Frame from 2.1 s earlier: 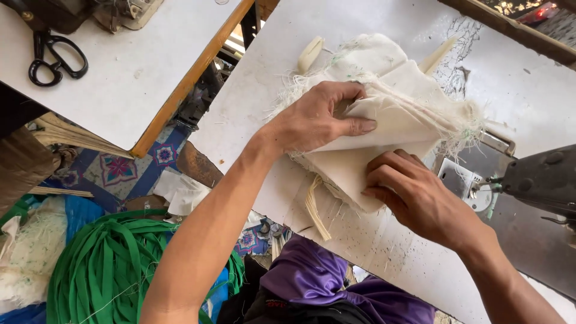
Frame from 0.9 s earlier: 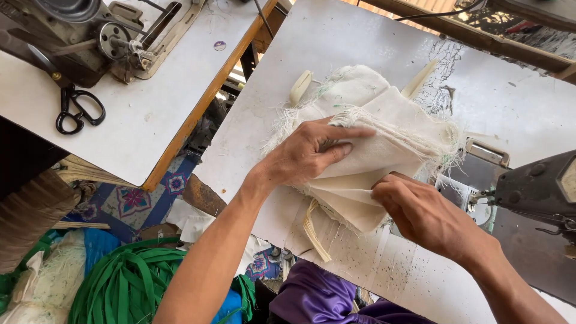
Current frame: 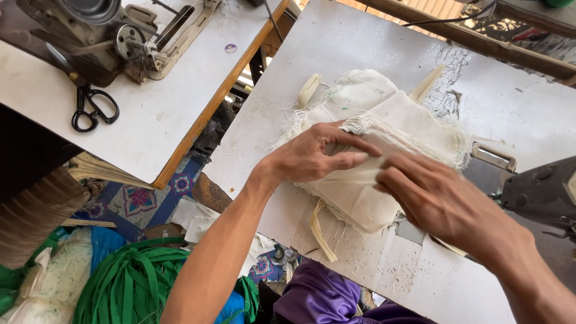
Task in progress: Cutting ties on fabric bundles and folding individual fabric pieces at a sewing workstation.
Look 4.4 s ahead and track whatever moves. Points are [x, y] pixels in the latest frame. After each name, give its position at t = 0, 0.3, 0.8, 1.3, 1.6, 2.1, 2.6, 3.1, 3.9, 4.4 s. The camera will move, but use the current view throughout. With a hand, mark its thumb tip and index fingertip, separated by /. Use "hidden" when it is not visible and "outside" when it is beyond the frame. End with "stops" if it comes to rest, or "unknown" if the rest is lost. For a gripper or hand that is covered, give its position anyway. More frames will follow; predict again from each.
left hand: [363, 159]/[379, 156] [372, 157]/[377, 152] [370, 142]/[346, 155] [373, 132]/[335, 146] [373, 133]/[333, 144] [379, 182]/[383, 144] [377, 139]/[358, 148] [373, 141]/[347, 147] [376, 155]/[364, 150] [373, 154]/[361, 153]
right hand: [383, 192]/[381, 188] [382, 179]/[386, 168] [411, 201]/[370, 197] [369, 230]/[371, 212] [374, 215]/[372, 211] [374, 149]/[382, 157] [372, 221]/[376, 219] [372, 230]/[372, 214] [373, 239]/[373, 212] [378, 201]/[380, 197]

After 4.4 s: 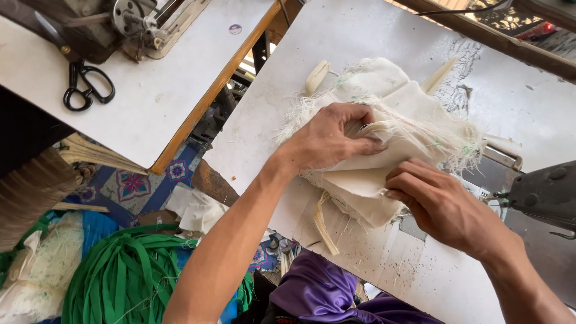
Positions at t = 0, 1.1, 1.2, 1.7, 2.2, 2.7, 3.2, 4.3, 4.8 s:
stack of frayed white fabric squares: [389, 133] [385, 131] [385, 131] [390, 133] [393, 134] [392, 135] [402, 127] [391, 130] [394, 132]
left hand: [386, 148]/[373, 146] [391, 128]/[352, 138] [390, 128]/[352, 140] [393, 134]/[354, 142] [396, 135]/[356, 141] [395, 135]/[355, 143] [400, 171]/[392, 138] [397, 132]/[356, 140] [398, 134]/[364, 144]
right hand: [388, 196]/[390, 192] [376, 211]/[374, 205] [383, 207]/[378, 200] [396, 210]/[384, 205] [380, 220]/[381, 215] [384, 215]/[378, 210] [389, 137]/[373, 139] [372, 236]/[377, 209] [395, 200]/[393, 195]

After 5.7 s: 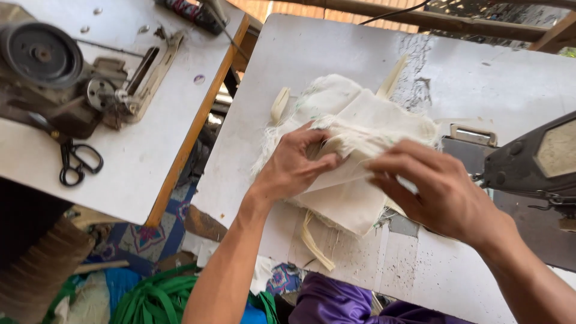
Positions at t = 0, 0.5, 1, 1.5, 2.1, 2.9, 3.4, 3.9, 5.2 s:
stack of frayed white fabric squares: [349, 140] [344, 141] [347, 143] [351, 135] [341, 140] [339, 132] [341, 134] stops
left hand: [346, 158]/[347, 154] [342, 141]/[309, 158] [346, 144]/[317, 160] [354, 190]/[346, 151] [344, 145]/[323, 155] [341, 182]/[338, 150] [343, 177]/[334, 152] [343, 152]/[323, 157] [343, 141]/[333, 152]
right hand: [373, 184]/[368, 167] [367, 203]/[358, 203] [358, 224]/[353, 220] [343, 151]/[341, 162] [359, 208]/[353, 205] [343, 151]/[344, 154] [352, 231]/[352, 216] [369, 195]/[355, 198] [353, 218]/[350, 217]

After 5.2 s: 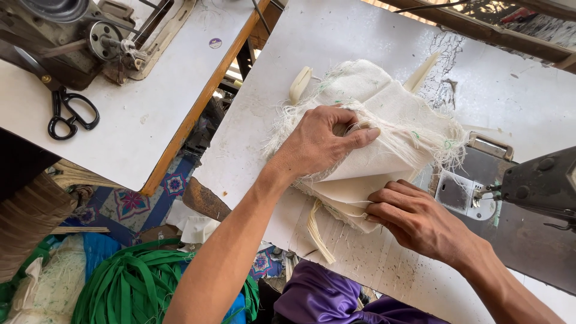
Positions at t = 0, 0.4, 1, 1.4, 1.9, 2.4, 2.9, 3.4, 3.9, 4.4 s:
stack of frayed white fabric squares: [371, 131] [388, 122] [392, 131] [382, 132] [376, 131] [376, 130] [389, 120] [383, 127] [382, 130] [391, 129]
left hand: [376, 135]/[360, 145] [379, 177]/[370, 139] [386, 179]/[376, 144] [381, 174]/[374, 143] [378, 173]/[367, 146] [377, 172]/[367, 145] [400, 162]/[374, 148] [392, 144]/[367, 149] [393, 148]/[357, 150] [385, 169]/[375, 154]
right hand: [369, 218]/[365, 217] [377, 150]/[370, 151] [382, 233]/[391, 219] [368, 212]/[371, 210] [369, 229]/[371, 217] [382, 217]/[375, 212] [389, 151]/[391, 135] [371, 225]/[379, 224] [385, 223]/[373, 221] [385, 183]/[374, 172]

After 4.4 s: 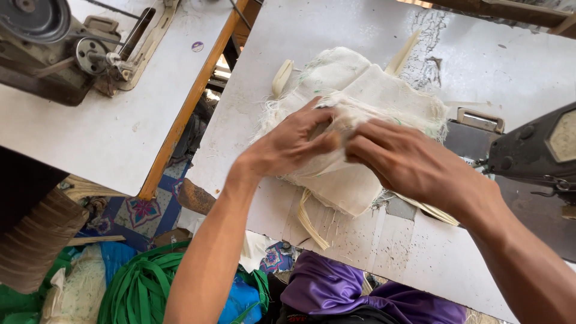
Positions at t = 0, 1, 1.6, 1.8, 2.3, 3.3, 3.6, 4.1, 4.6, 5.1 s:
left hand: [346, 150]/[344, 138] [357, 144]/[321, 140] [337, 191]/[348, 123] [341, 173]/[344, 111] [357, 138]/[336, 125] [356, 139]/[343, 132] [344, 178]/[342, 102] [356, 158]/[348, 138] [355, 159]/[352, 129] [347, 196]/[350, 121]
right hand: [358, 165]/[348, 156] [362, 206]/[352, 199] [357, 173]/[356, 170] [352, 163]/[361, 169] [351, 223]/[351, 199] [367, 192]/[357, 182] [347, 142]/[344, 139] [354, 210]/[357, 205] [355, 213]/[356, 205] [363, 164]/[353, 164]

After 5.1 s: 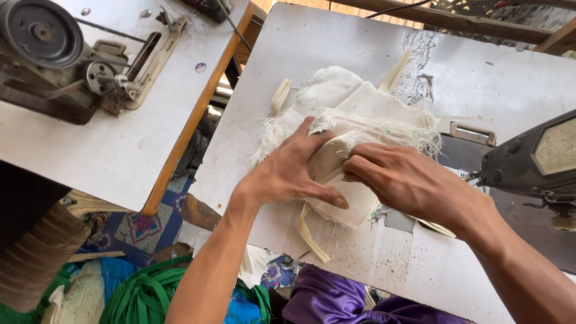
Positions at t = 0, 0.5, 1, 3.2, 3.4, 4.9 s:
stack of frayed white fabric squares: [349, 129] [340, 123] [340, 126] [505, 77] stops
left hand: [345, 208]/[346, 136] [350, 158]/[337, 146] [346, 152]/[333, 145] [430, 119]/[463, 116] [337, 96]/[313, 63] [138, 105]/[137, 106]
right hand: [360, 177]/[350, 177] [352, 225]/[350, 206] [388, 190]/[349, 198] unknown

